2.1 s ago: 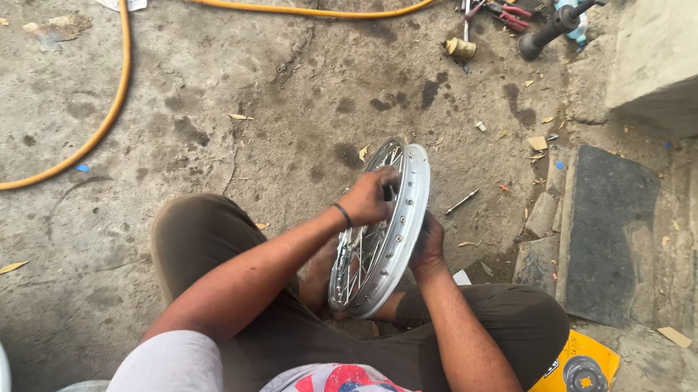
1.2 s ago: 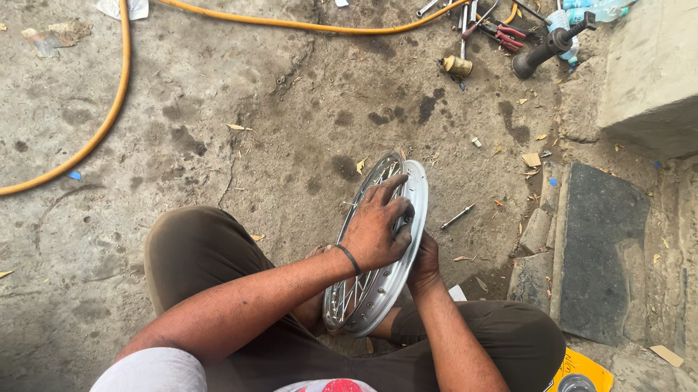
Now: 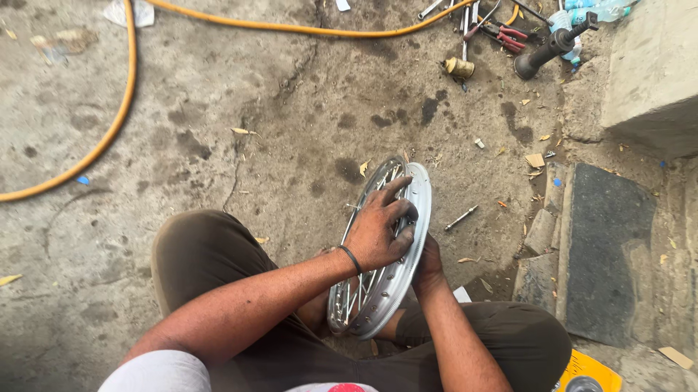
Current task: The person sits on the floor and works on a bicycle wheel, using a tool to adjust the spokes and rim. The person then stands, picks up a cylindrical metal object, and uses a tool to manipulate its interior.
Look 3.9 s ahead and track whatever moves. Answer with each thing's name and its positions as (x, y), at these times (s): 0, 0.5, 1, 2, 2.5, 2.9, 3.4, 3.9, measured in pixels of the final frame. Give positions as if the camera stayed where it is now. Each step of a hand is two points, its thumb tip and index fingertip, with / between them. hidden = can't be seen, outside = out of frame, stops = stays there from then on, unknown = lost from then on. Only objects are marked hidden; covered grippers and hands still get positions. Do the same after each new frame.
right hand: (418, 224)/(401, 217) (421, 229)/(412, 231) (419, 226)/(403, 220) (407, 226)/(393, 221) (413, 223)/(397, 217) (416, 225)/(400, 219) (424, 221)/(413, 224) (423, 221)/(409, 218)

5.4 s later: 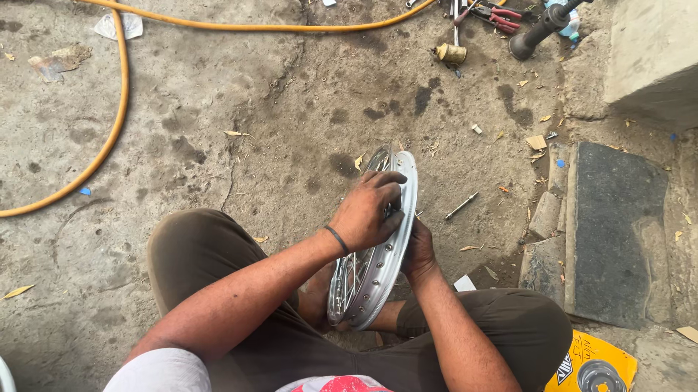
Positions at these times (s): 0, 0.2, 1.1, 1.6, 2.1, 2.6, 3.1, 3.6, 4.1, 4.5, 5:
silver spoked wheel with double rim: (373, 238) (373, 238) (373, 236) (373, 236) (375, 238) (374, 239) (371, 231) (373, 232) (368, 221) (379, 223) (378, 226)
left hand: (399, 217)/(394, 204) (397, 219)/(399, 206) (404, 211)/(402, 201) (403, 193)/(390, 171) (392, 185)/(382, 151) (406, 234)/(405, 234) (401, 204)/(383, 211) (398, 205)/(379, 218) (384, 189)/(376, 205) (406, 196)/(394, 208) (408, 201)/(398, 212)
right hand: (409, 215)/(393, 213) (409, 212)/(394, 209) (409, 213)/(410, 197) (443, 200)/(444, 194) (433, 201)/(438, 198) (433, 227)/(438, 232) (457, 197)/(445, 203) (426, 201)/(418, 199) (393, 221)/(395, 216) (442, 205)/(431, 198) (419, 155)/(407, 155)

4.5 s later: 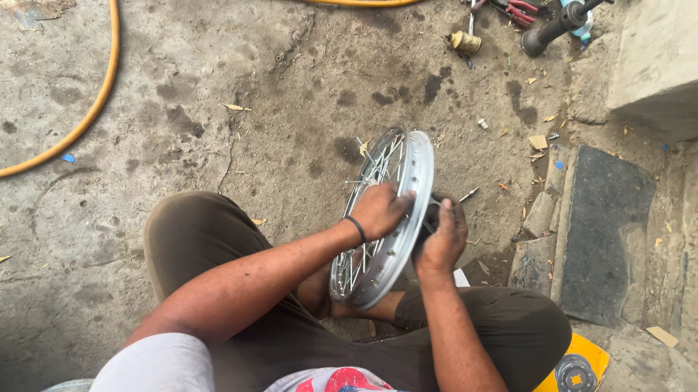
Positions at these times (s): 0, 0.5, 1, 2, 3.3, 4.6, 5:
left hand: (412, 193)/(398, 203) (415, 198)/(401, 208) (410, 199)/(396, 211) (416, 203)/(402, 213) (424, 208)/(409, 214) (424, 206)/(410, 209) (416, 209)/(400, 215)
right hand: (448, 204)/(437, 196) (426, 150)/(414, 150) (423, 221)/(420, 216) (426, 147)/(412, 150) (441, 223)/(434, 208) (443, 212)/(435, 203) (430, 222)/(415, 213)

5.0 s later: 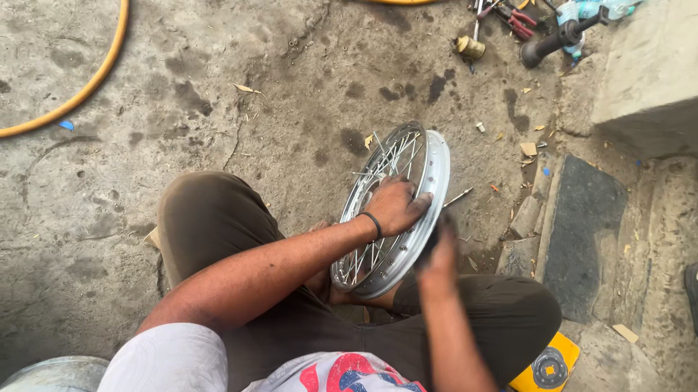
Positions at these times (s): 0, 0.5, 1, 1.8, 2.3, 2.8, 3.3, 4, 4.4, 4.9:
left hand: (427, 196)/(409, 202) (428, 197)/(409, 204) (430, 198)/(413, 203) (427, 201)/(412, 204) (430, 198)/(413, 202) (434, 198)/(416, 199) (435, 192)/(431, 205) (424, 205)/(425, 199) (415, 202)/(416, 188) (417, 206)/(417, 199)
right hand: (440, 209)/(425, 201) (442, 178)/(435, 170) (441, 177)/(430, 171) (437, 218)/(430, 209) (441, 221)/(429, 212) (444, 209)/(431, 198) (478, 185)/(471, 181) (439, 200)/(445, 190) (429, 205)/(436, 197) (428, 204)/(433, 197)

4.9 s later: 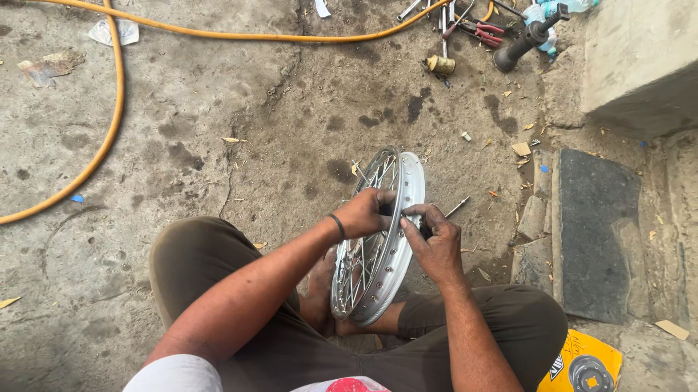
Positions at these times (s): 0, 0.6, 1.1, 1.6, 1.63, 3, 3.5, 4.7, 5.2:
left hand: (398, 225)/(397, 218) (396, 222)/(399, 207) (405, 218)/(406, 212) (406, 222)/(411, 219) (405, 220)/(408, 215) (401, 226)/(406, 222) (402, 225)/(403, 217) (406, 224)/(407, 211) (388, 184)/(391, 207)
right hand: (404, 221)/(408, 213) (405, 221)/(409, 214) (410, 215)/(413, 206) (415, 216)/(415, 205) (414, 216)/(416, 205) (408, 219)/(413, 209) (407, 221)/(412, 212) (407, 221)/(411, 211) (425, 219)/(430, 216)

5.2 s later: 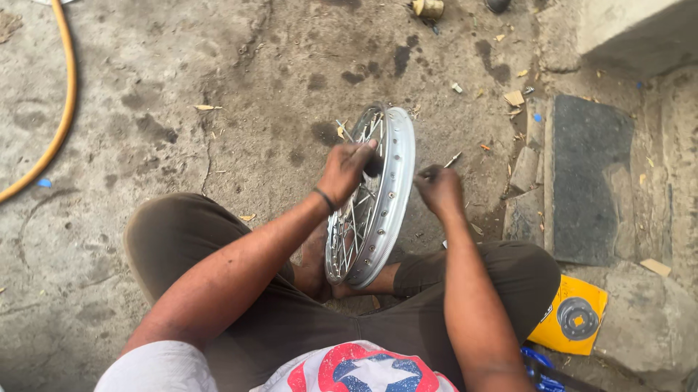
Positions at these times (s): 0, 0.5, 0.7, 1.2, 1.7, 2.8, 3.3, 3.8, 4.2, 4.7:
silver spoked wheel with double rim: (371, 197) (371, 196) (372, 195) (360, 212) (355, 211) (361, 213) stops
thin metal spoke tool: hidden hidden hidden hidden (418, 184) (410, 191) (406, 194) (408, 189) (413, 182) (419, 174)
left hand: (375, 143)/(379, 166) (401, 194)/(390, 196) (401, 188)/(389, 197) (379, 170)/(377, 177) (373, 167)/(368, 184) (382, 172)/(370, 190) (383, 169)/(370, 190) (384, 169)/(381, 189) (388, 173)/(389, 189) (392, 174)/(390, 189)
right hand: (416, 176)/(421, 174) (400, 259)/(397, 245) (368, 282)/(370, 272) (417, 232)/(403, 227) (424, 180)/(419, 175) (415, 194)/(409, 191) (420, 196)/(412, 196) (415, 191)/(409, 189) (423, 178)/(418, 173) (434, 139)/(408, 136)

